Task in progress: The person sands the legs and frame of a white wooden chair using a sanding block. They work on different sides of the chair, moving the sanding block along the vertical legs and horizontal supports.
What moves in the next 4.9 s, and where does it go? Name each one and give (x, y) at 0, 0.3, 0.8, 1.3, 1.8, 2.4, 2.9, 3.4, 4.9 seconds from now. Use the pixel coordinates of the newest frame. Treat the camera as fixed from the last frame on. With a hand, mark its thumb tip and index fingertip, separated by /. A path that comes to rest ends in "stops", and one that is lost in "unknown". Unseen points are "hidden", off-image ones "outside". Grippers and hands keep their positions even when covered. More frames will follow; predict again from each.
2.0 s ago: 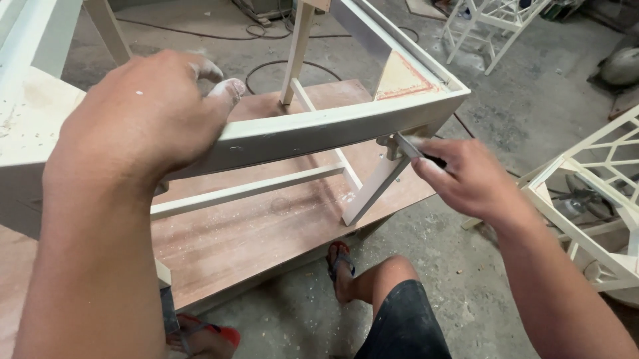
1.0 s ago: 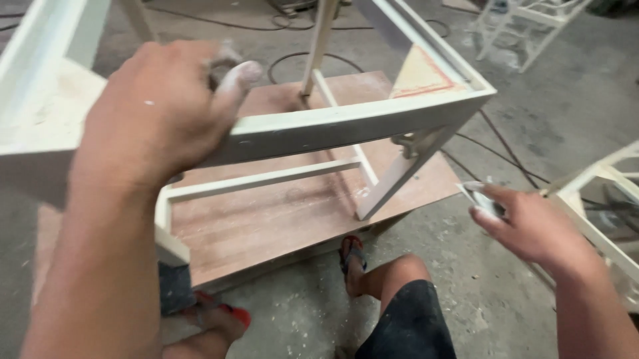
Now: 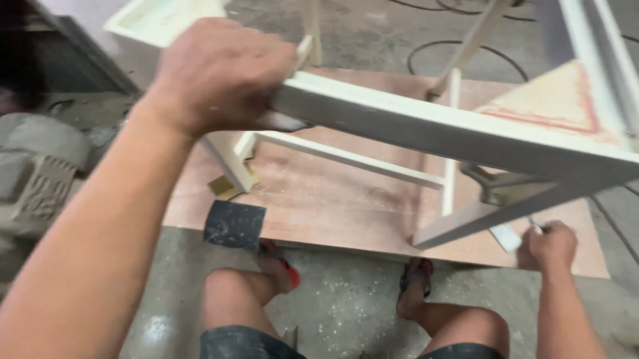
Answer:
white wooden chair frame: (369, 108) (381, 70) (357, 87) (379, 121) (402, 133) (402, 133) (371, 115) (380, 115) (372, 121)
thin dark metal scraper blade: (535, 225) (541, 221) (557, 225) (581, 230) (618, 239) (476, 263) (528, 209) (538, 211) (544, 231)
left hand: (267, 70)/(263, 84) (307, 122)/(281, 16) (342, 97)/(300, 52) (326, 106)/(333, 102) (395, 180)/(420, 95) (490, 273)/(510, 213) (544, 219)/(541, 209) (555, 220)/(538, 206) (564, 241)/(544, 174)
right hand: (533, 228)/(541, 230) (540, 230)/(545, 230) (484, 187)/(486, 175) (514, 209)/(509, 198) (614, 245)/(611, 254) (634, 290)/(621, 280) (558, 72)/(571, 45) (563, 69)/(566, 54) (575, 75)/(590, 61)

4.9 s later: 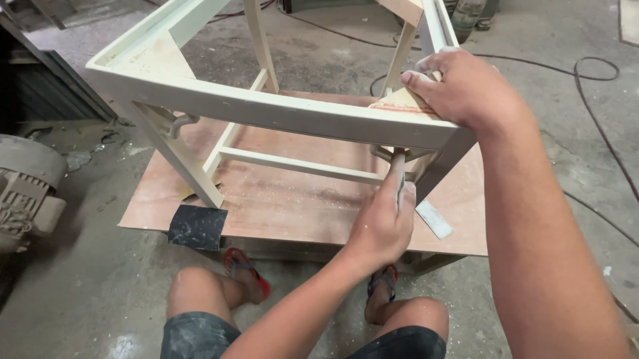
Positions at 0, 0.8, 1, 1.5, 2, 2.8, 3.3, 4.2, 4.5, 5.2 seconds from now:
thin dark metal scraper blade: (401, 184) (410, 199) (406, 198) (400, 184) (407, 179) (407, 193) (404, 216) (415, 183) (412, 182) (319, 234)
left hand: (408, 187)/(401, 146) (421, 209)/(403, 161) (417, 212)/(401, 164) (408, 186)/(400, 150) (421, 176)/(415, 182) (418, 195)/(407, 158) (404, 231)/(400, 187) (418, 190)/(422, 155) (412, 183)/(416, 155) (327, 234)/(337, 235)
right hand: (403, 75)/(426, 69) (402, 78)/(425, 69) (402, 79)/(421, 76) (402, 78)/(423, 71) (402, 78)/(421, 77) (401, 80)/(419, 78) (400, 77)/(419, 78) (400, 77)/(418, 79) (400, 77)/(422, 76) (497, 180)/(478, 181)

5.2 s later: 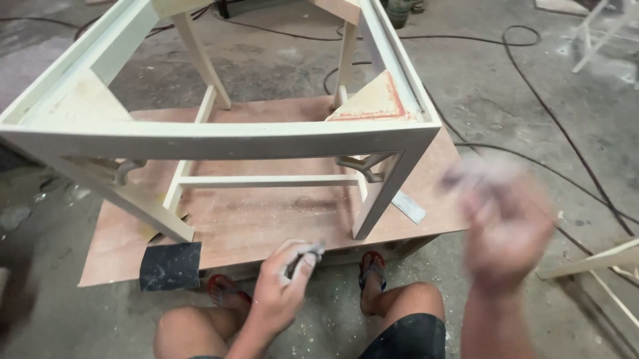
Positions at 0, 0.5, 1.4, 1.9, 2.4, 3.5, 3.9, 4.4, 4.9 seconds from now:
white wooden chair frame: (228, 135) (228, 135) (245, 135) (234, 139) (236, 140) (239, 139) (237, 140) (236, 137) (244, 146)
thin dark metal scraper blade: (304, 257) (431, 239) (353, 180) (350, 194) (359, 205) (357, 204) (344, 188) (343, 184) (353, 200)
left hand: (312, 257)/(322, 255) (390, 214)/(370, 163) (258, 104)/(250, 98) (251, 113)/(253, 111) (251, 117)/(255, 117) (255, 116)/(256, 118) (250, 114)/(254, 116) (256, 111)/(258, 118) (257, 106)/(256, 123)
right hand: (470, 187)/(451, 185) (426, 236)/(418, 221) (336, 179)/(352, 163) (328, 189)/(346, 166) (342, 193)/(346, 167) (347, 220)/(343, 182) (331, 193)/(337, 176) (331, 189)/(334, 166) (344, 208)/(343, 167)

